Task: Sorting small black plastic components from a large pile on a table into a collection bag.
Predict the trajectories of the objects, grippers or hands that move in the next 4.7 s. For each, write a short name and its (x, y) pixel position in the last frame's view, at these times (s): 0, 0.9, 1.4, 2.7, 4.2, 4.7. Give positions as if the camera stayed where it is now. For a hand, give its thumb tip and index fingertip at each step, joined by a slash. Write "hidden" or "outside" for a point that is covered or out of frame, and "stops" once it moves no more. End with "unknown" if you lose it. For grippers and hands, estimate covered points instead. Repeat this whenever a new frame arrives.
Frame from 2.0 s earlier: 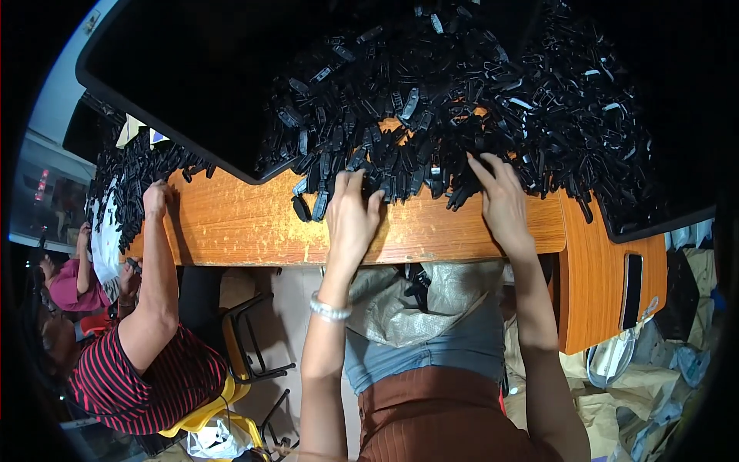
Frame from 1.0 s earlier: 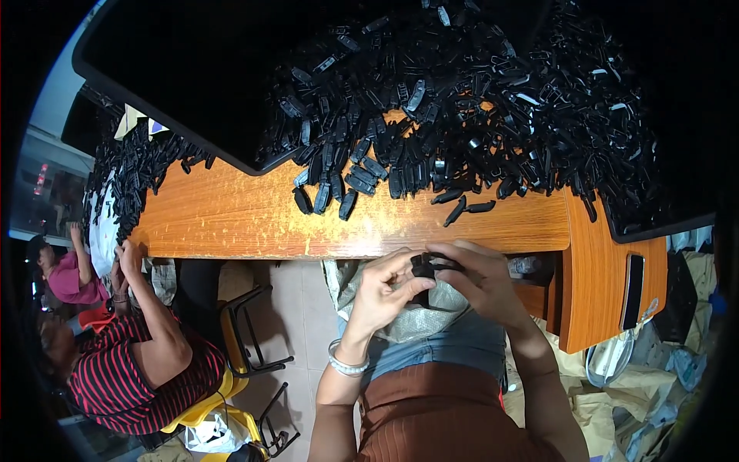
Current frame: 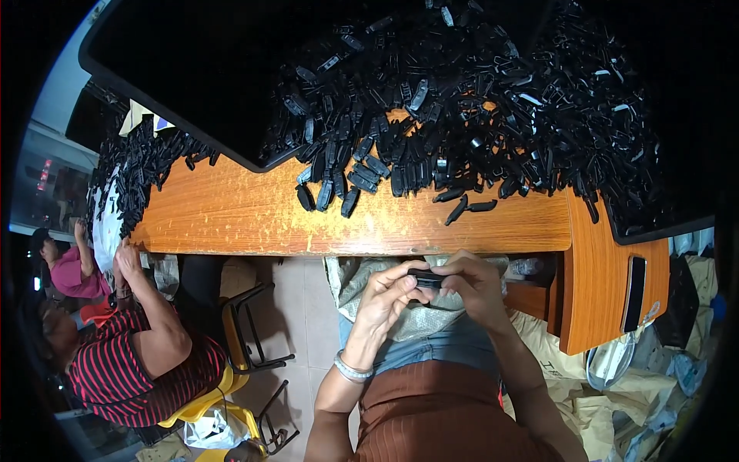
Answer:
black oval plastic shell: (350, 202) (412, 233) (441, 248) (428, 256) hidden hidden
black plastic clip frame: (483, 206) (495, 212) (463, 246) (445, 259) hidden hidden
black oval plastic shell: (363, 182) (363, 182) (363, 182) (363, 182) (387, 219) (412, 262)
black plastic clip frame: (457, 209) (457, 209) (457, 209) (457, 209) (470, 214) (434, 263)
left hand: (412, 277)/(425, 265) (418, 244)/(422, 234) (440, 261)/(441, 243) (428, 266)/(429, 251) (389, 226)/(381, 225) (413, 272)/(409, 253)
right hand: (443, 280)/(434, 272) (496, 213)/(490, 201) (464, 258)/(457, 238) (452, 266)/(443, 246) (481, 222)/(487, 205) (433, 274)/(426, 242)

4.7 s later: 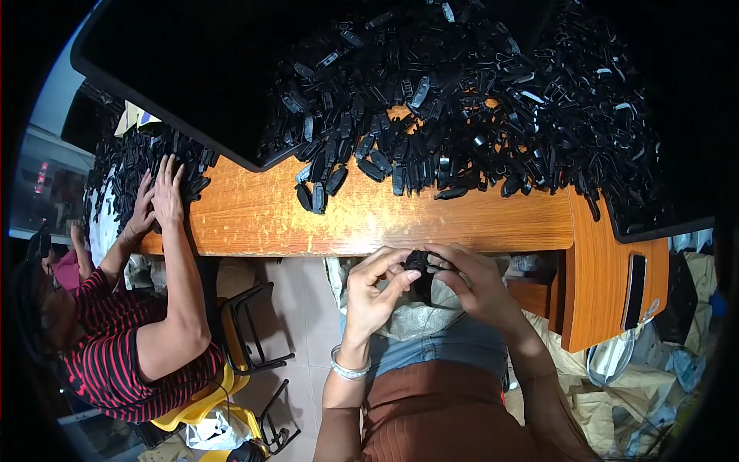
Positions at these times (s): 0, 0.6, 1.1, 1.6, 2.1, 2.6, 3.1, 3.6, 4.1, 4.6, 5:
black oval plastic shell: (371, 170) (371, 170) (371, 170) (394, 213) (419, 253) (428, 258) hidden hidden hidden hidden hidden
black plastic clip frame: (450, 193) (450, 193) (450, 193) (462, 213) (439, 249) (440, 263) hidden hidden hidden hidden hidden
black oval plastic shell: (398, 180) (398, 180) (398, 180) (398, 180) (398, 180) (398, 180) (397, 177) (391, 201) (413, 228) (413, 228) (429, 241)
black plastic clip frame: hidden hidden hidden hidden hidden hidden hidden (450, 200) (432, 212) (438, 240) (455, 237)
left hand: (416, 272)/(412, 253) (424, 264)/(420, 243) (380, 219)/(384, 204) (387, 223)/(391, 204) (420, 266)/(420, 243) (426, 270)/(428, 250) (399, 187)/(386, 189) (395, 213)/(385, 203) (416, 241)/(410, 223) (418, 241)/(414, 224) (430, 256)/(430, 237)
right hand: (437, 274)/(430, 241) (434, 274)/(429, 244) (452, 225)/(450, 209) (468, 219)/(463, 196) (441, 260)/(431, 238) (440, 274)/(435, 246) (482, 181)/(479, 171) (468, 198)/(464, 188) (448, 215)/(451, 205) (434, 242)/(444, 226) (468, 240)/(461, 219)

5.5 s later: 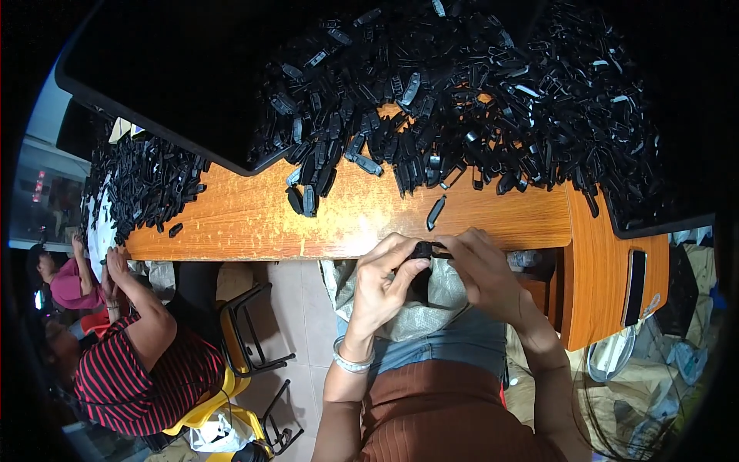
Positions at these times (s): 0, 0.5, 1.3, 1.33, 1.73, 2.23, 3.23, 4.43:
black oval plastic shell: (368, 165) (368, 165) (369, 174) (370, 177) (407, 233) (409, 240) hidden hidden
black plastic clip frame: (435, 213) (435, 213) (427, 218) (428, 213) (430, 230) (428, 241) hidden hidden
black plastic clip frame: (453, 177) (453, 177) (453, 177) (453, 177) (453, 177) (453, 177) (454, 176) (449, 237)
left hand: (422, 264)/(423, 245) (428, 265)/(428, 241) (360, 181)/(358, 167) (360, 183)/(356, 171) (410, 248)/(408, 225) (410, 251)/(416, 234) (392, 129)/(372, 130) (423, 246)/(425, 229)
right hand: (455, 263)/(441, 238) (443, 270)/(433, 246) (423, 215)/(434, 193) (422, 216)/(431, 195) (439, 240)/(425, 212) (438, 252)/(426, 226) (461, 181)/(460, 172) (456, 247)/(445, 224)

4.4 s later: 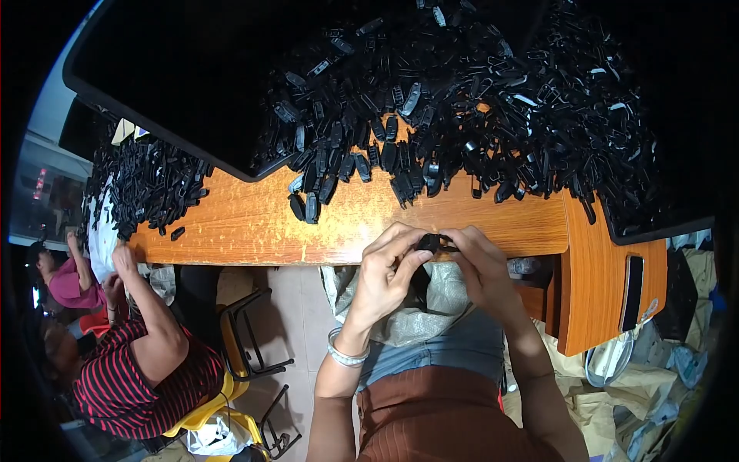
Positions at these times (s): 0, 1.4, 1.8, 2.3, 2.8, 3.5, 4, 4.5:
black oval plastic shell: hidden (387, 208) (376, 201) (418, 237) (423, 245) (428, 274) hidden hidden
black plastic clip frame: hidden hidden (443, 201) (446, 238) (437, 248) (437, 280) hidden hidden
black oval plastic shell: hidden (408, 197) (408, 197) (408, 197) (408, 197) (408, 197) (397, 201) (435, 240)
black plastic clip frame: hidden hidden hidden hidden hidden hidden (473, 213) (453, 240)
left hand: (423, 253)/(425, 235) (401, 199)/(375, 189) (381, 215)/(371, 211) (422, 249)/(417, 231) (427, 258)/(426, 246) (423, 281)/(428, 264) (401, 212)/(393, 214) (431, 251)/(429, 230)
right hand: (456, 254)/(445, 231) (453, 190)/(459, 180) (446, 204)/(453, 192) (443, 247)/(440, 237) (437, 261)/(431, 231) (449, 281)/(440, 272) (472, 216)/(476, 209) (451, 251)/(443, 231)

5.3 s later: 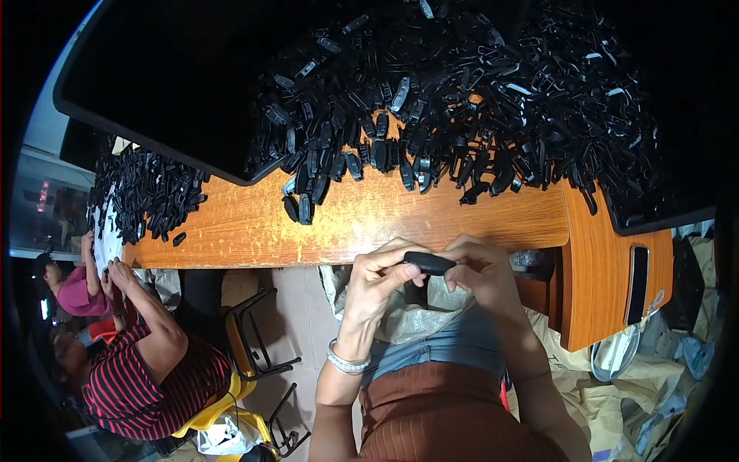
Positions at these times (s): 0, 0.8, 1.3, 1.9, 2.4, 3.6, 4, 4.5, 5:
black oval plastic shell: hidden (371, 194) (409, 227) (417, 242) (415, 244) hidden hidden hidden hidden
black plastic clip frame: hidden (452, 211) (447, 214) (447, 214) (447, 214) (450, 218) (450, 217) (436, 228) (429, 261)
black oval plastic shell: hidden hidden (405, 175) (405, 175) (405, 175) (414, 211) (417, 223) (416, 229) (420, 252)
black plastic clip frame: hidden (459, 191) (443, 197) (443, 197) (443, 197) (455, 199) (457, 188) stops
left hand: (419, 272)/(426, 253) (361, 198)/(371, 188) (413, 235)/(419, 220) (420, 255)/(419, 232) (415, 255)/(414, 236) (399, 183)/(390, 183) (415, 238)/(412, 217) (417, 239)/(418, 223) (414, 251)/(422, 239)
right hand: (445, 277)/(437, 262) (468, 210)/(464, 198) (473, 187)/(466, 168) (455, 248)/(446, 231) (446, 253)/(433, 229) (452, 222)/(460, 212) (452, 222)/(445, 210) (442, 242)/(436, 217) (436, 265)/(430, 243)

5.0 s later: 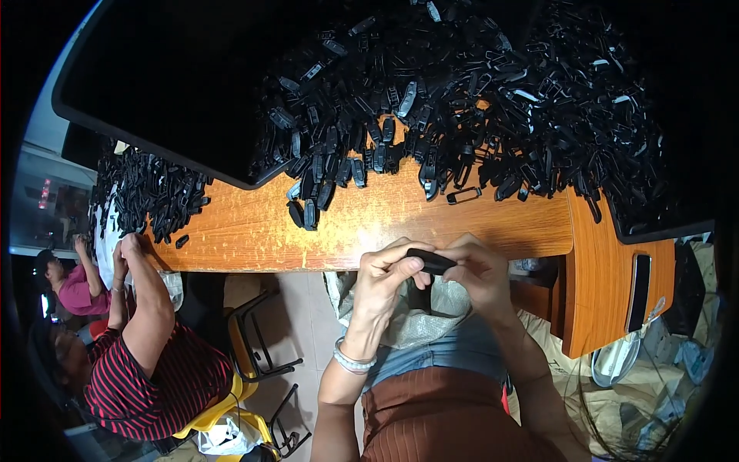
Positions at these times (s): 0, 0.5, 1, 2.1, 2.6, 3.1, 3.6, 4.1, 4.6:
black plastic clip frame: (463, 195) (463, 197) (458, 228) (440, 270) hidden hidden hidden hidden hidden
black oval plastic shell: hidden hidden (416, 229) (428, 263) hidden hidden hidden hidden hidden
black oval plastic shell: hidden hidden hidden hidden hidden (428, 218) (425, 227) (430, 254) hidden
black plastic clip frame: hidden hidden hidden hidden hidden (454, 211) (440, 230) (438, 262) hidden
left hand: (421, 259)/(430, 245) (400, 155)/(385, 150) (425, 245)/(425, 216) (421, 269)/(430, 253) (407, 164)/(393, 163) (419, 225)/(415, 213) (427, 237)/(421, 230) (422, 259)/(430, 242) (416, 193)/(408, 187)
right hand: (444, 273)/(438, 250) (471, 203)/(473, 193) (461, 238)/(464, 192) (453, 268)/(446, 256) (457, 181)/(458, 170) (455, 220)/(447, 199) (443, 243)/(436, 219) (447, 260)/(440, 242) (480, 198)/(476, 187)

